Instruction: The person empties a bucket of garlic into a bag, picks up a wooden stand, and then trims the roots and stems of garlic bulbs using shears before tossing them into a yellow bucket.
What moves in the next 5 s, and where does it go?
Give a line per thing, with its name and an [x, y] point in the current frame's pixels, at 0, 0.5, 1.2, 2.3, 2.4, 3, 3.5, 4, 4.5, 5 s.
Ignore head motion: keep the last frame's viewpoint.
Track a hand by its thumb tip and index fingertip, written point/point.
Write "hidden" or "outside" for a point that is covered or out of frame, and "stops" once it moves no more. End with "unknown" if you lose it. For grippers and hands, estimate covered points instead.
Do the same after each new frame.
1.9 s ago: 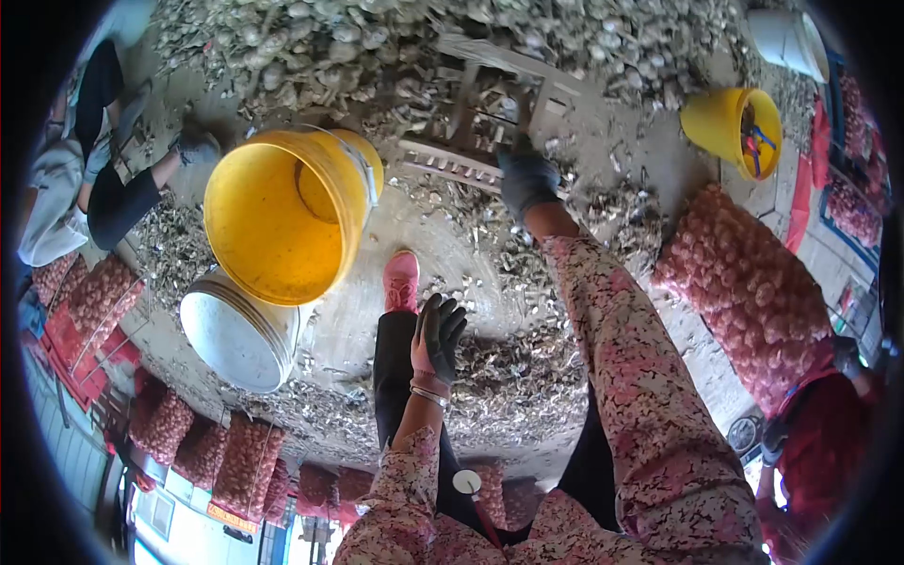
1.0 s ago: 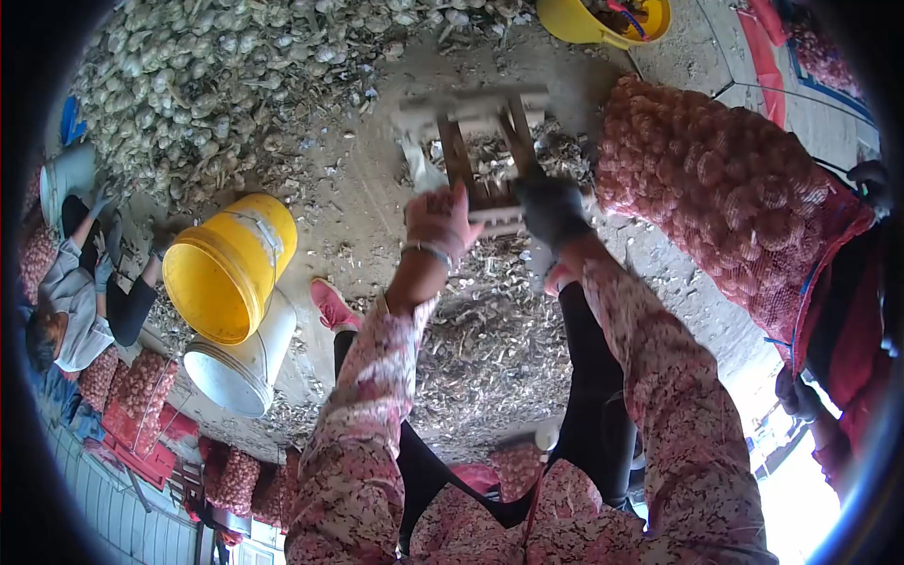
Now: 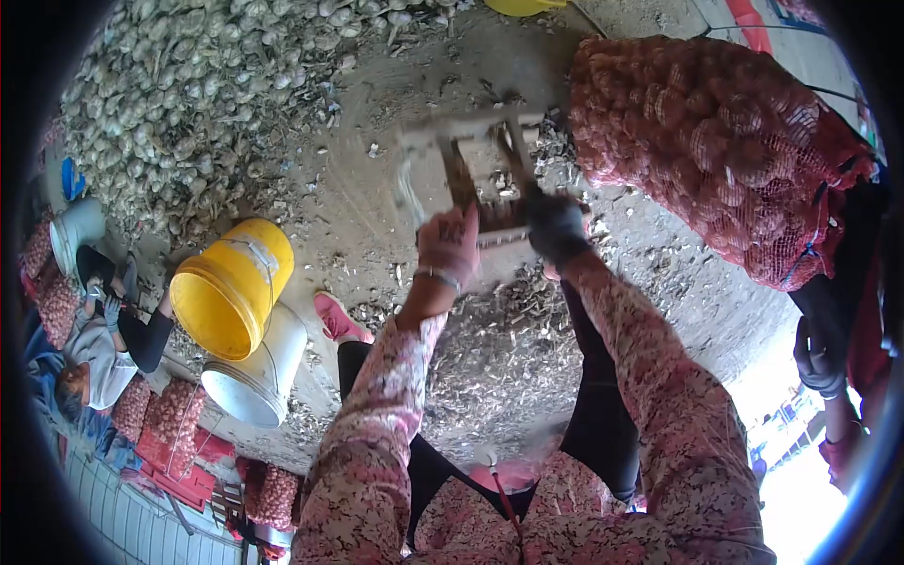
small wooden stool: [480, 172] [492, 276] [376, 304] [422, 339] [439, 320] [411, 304] [431, 306] [404, 242] stops
left hand: [470, 241]/[469, 209] [473, 325]/[476, 301] [398, 357]/[377, 333] [439, 418]/[412, 381] [433, 407]/[386, 365] [287, 230]/[290, 226] [208, 116]/[214, 92] [221, 189]/[185, 152] [151, 164]/[126, 167] unknown
right hand: [533, 223]/[523, 216] [526, 314]/[515, 304] [403, 327]/[404, 324] [479, 372]/[483, 367] [493, 368]/[486, 357] [411, 359]/[430, 345] [388, 242]/[398, 227] [316, 147]/[320, 128] [196, 27]/outside unknown

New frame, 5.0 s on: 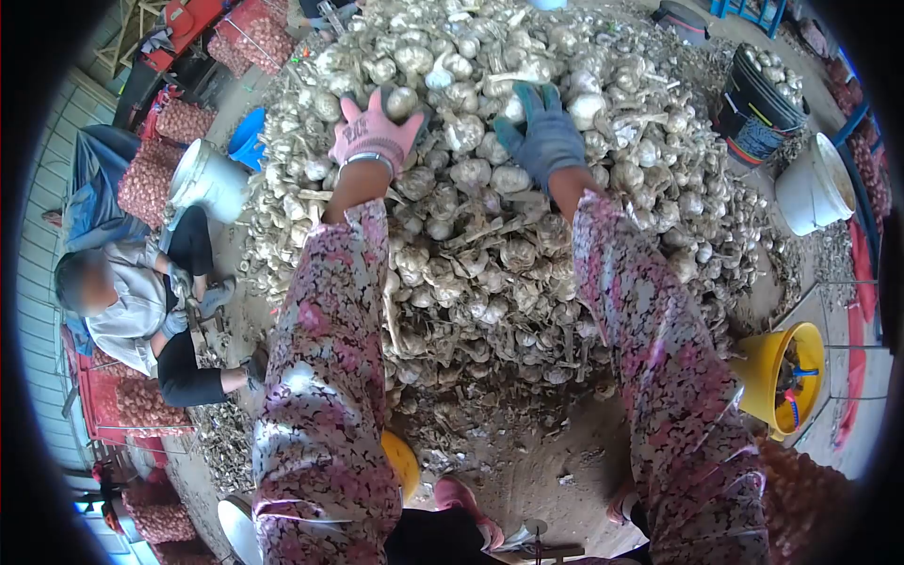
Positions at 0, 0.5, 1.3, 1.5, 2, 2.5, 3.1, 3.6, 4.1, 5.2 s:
shears with red and blue handles: [795, 393] [795, 393] [795, 393] [795, 393] [795, 393] [795, 393] [795, 393] [795, 393] [789, 387] [604, 539]
left hand: [418, 118]/[376, 90] [445, 207]/[406, 169] [531, 132]/[491, 97] [534, 126]/[502, 101] [533, 277]/[517, 224] [514, 210]/[484, 165] [515, 337]/[503, 292] [547, 401]/[524, 365] [614, 404]/[609, 361] [544, 502]/[551, 495]
right hand: [502, 125]/[526, 84] [527, 189]/[531, 155] [579, 101]/[607, 83] [578, 102]/[599, 92] [575, 282]/[587, 216] [577, 198]/[572, 175] [555, 357]/[547, 324] [754, 398]/[765, 357] [785, 395]/[797, 364] [587, 557]/[603, 545]

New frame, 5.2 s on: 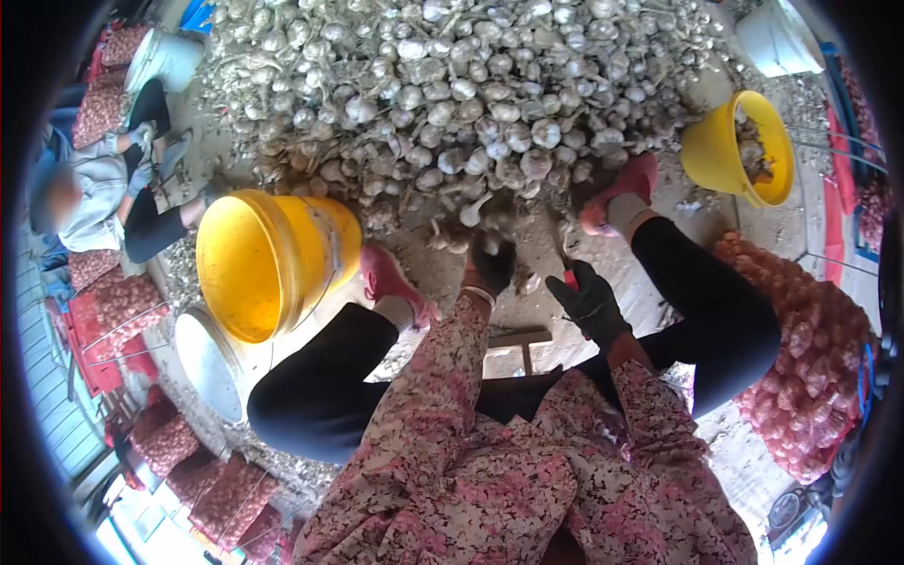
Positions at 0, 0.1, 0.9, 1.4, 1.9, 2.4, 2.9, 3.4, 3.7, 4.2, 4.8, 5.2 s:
shears with red and blue handles: [565, 266] [542, 268] [482, 307] [506, 273] [526, 325] [526, 313] [535, 294] [513, 248] [486, 231] [481, 237] [482, 231] [495, 295]
garlic bulb: [492, 240] [468, 237] [438, 297] [416, 285] [474, 293] [485, 300] [504, 309] [242, 310] hidden hidden hidden hidden
garlic bulb: hidden hidden [471, 216] [471, 216] [471, 216] [471, 216] [471, 216] [471, 216] [467, 213] [459, 209] [459, 210] [458, 267]
left hand: [492, 235]/[501, 236] [455, 231]/[475, 223] [411, 292]/[439, 281] [402, 288]/[420, 279] [490, 310]/[464, 275] [508, 321]/[481, 283] [517, 332]/[507, 294] [289, 312]/[308, 293] [424, 279]/[441, 278] [431, 275]/[445, 279] [438, 263]/[457, 267] [437, 252]/[466, 274]
right hand: [547, 285]/[565, 276] [536, 290]/[555, 273] [482, 332]/[499, 310] [498, 304]/[512, 312] [537, 341]/[561, 298] [535, 338]/[555, 284] [549, 305]/[555, 295] [513, 269]/[533, 263] [480, 245]/[506, 245] [473, 252]/[495, 263] [471, 240]/[491, 251] [496, 319]/[514, 304]

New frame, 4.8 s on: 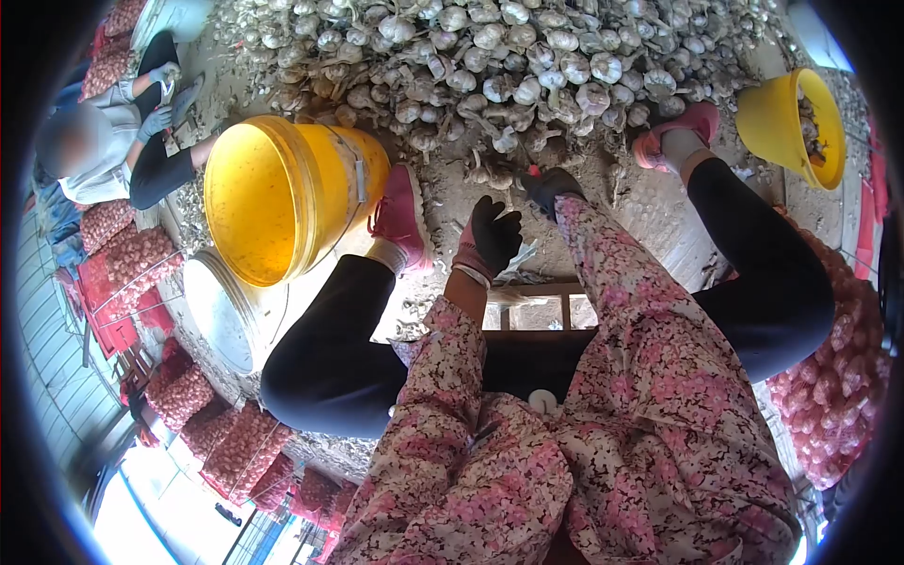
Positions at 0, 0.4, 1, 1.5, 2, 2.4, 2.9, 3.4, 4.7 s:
shears with red and blue handles: [530, 165] [549, 233] [560, 234] [556, 247] [582, 202] [565, 164] [553, 243] [560, 227] [567, 239]
garlic bulb: [504, 141] [508, 199] [498, 216] [507, 235] [333, 219] hidden hidden hidden hidden
garlic bulb: hidden hidden hidden hidden hidden hidden [512, 209] [504, 215] [531, 240]
left hand: [481, 195]/[501, 203] [484, 181]/[516, 208] [520, 236]/[496, 199] [529, 254]/[511, 229] [354, 234]/[362, 199] [463, 201]/[491, 204] [486, 192]/[525, 214] [519, 228]/[505, 197] [551, 259]/[538, 230]
right hand: [517, 175]/[536, 189] [549, 261]/[569, 246] [570, 259]/[590, 208] [568, 261]/[579, 234] [578, 226]/[597, 222] [557, 186]/[573, 182] [547, 263]/[561, 250] [577, 250]/[590, 195] [575, 256]/[581, 242]

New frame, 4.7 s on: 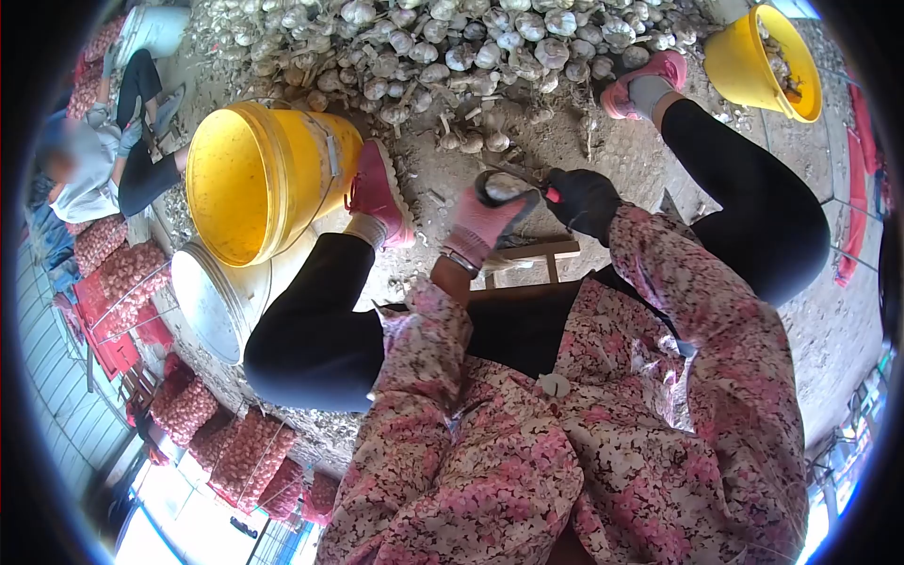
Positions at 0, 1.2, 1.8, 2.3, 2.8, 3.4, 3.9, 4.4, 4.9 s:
shears with red and blue handles: [538, 185] [551, 149] [521, 165] [521, 192] [531, 189] [587, 172] [597, 171] [556, 191] [564, 168]
garlic bulb: hidden [457, 159] [462, 149] [470, 170] [481, 175] [240, 193] hidden hidden hidden
left hand: [522, 202]/[506, 176] [442, 149]/[472, 151] [484, 169]/[450, 139] [502, 184]/[466, 157] [512, 187]/[481, 167] [309, 176]/[320, 163] [473, 146]/[477, 144] [490, 136]/[500, 143] [340, 167]/[360, 149]
right hand: [549, 201]/[554, 187] [540, 180]/[552, 168] [535, 195]/[545, 145] [533, 225]/[545, 170] [552, 214]/[553, 192] [568, 186]/[581, 197] [583, 147]/[581, 164] [548, 210]/[561, 199] [567, 195]/[575, 180]

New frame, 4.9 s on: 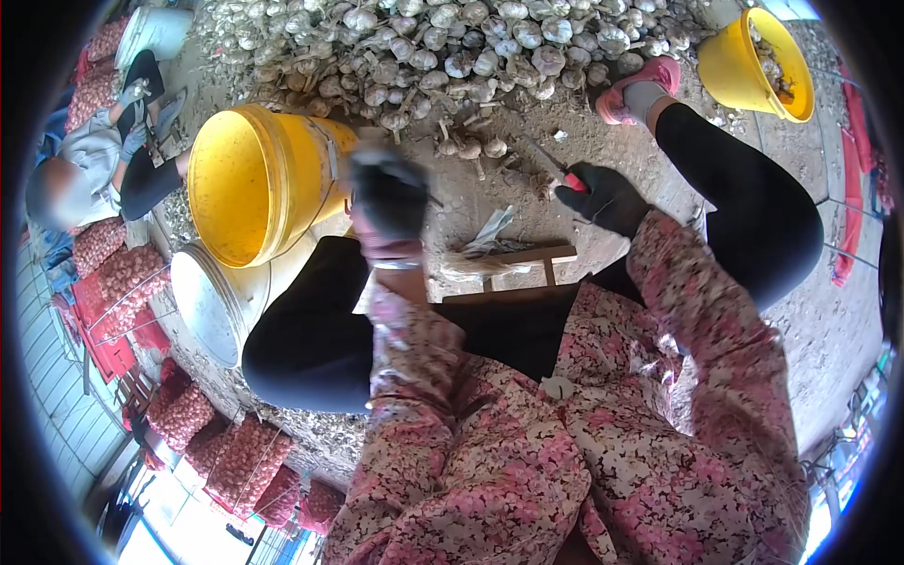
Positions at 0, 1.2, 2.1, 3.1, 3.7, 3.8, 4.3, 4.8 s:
shears with red and blue handles: [561, 171] [554, 181] [539, 193] [558, 167] [559, 166] [549, 164] [536, 188] [530, 168]
garlic bulb: hidden [466, 160] [484, 181] [250, 179] hidden hidden hidden hidden
garlic bulb: [470, 148] [470, 148] [470, 148] [470, 148] [489, 104] [487, 110] [489, 156] [466, 165]
left hand: [343, 168]/[362, 151] [470, 168]/[465, 153] [512, 199]/[474, 171] [446, 163]/[434, 153] [490, 117]/[495, 111] [481, 129]/[488, 122] [466, 162]/[484, 146] [444, 168]/[460, 151]
right hand: [564, 197]/[571, 183] [547, 204]/[556, 183] [555, 210]/[555, 183] [556, 190]/[571, 187] [547, 183]/[555, 180] [539, 184]/[545, 175] [524, 206]/[531, 192] [521, 196]/[527, 195]

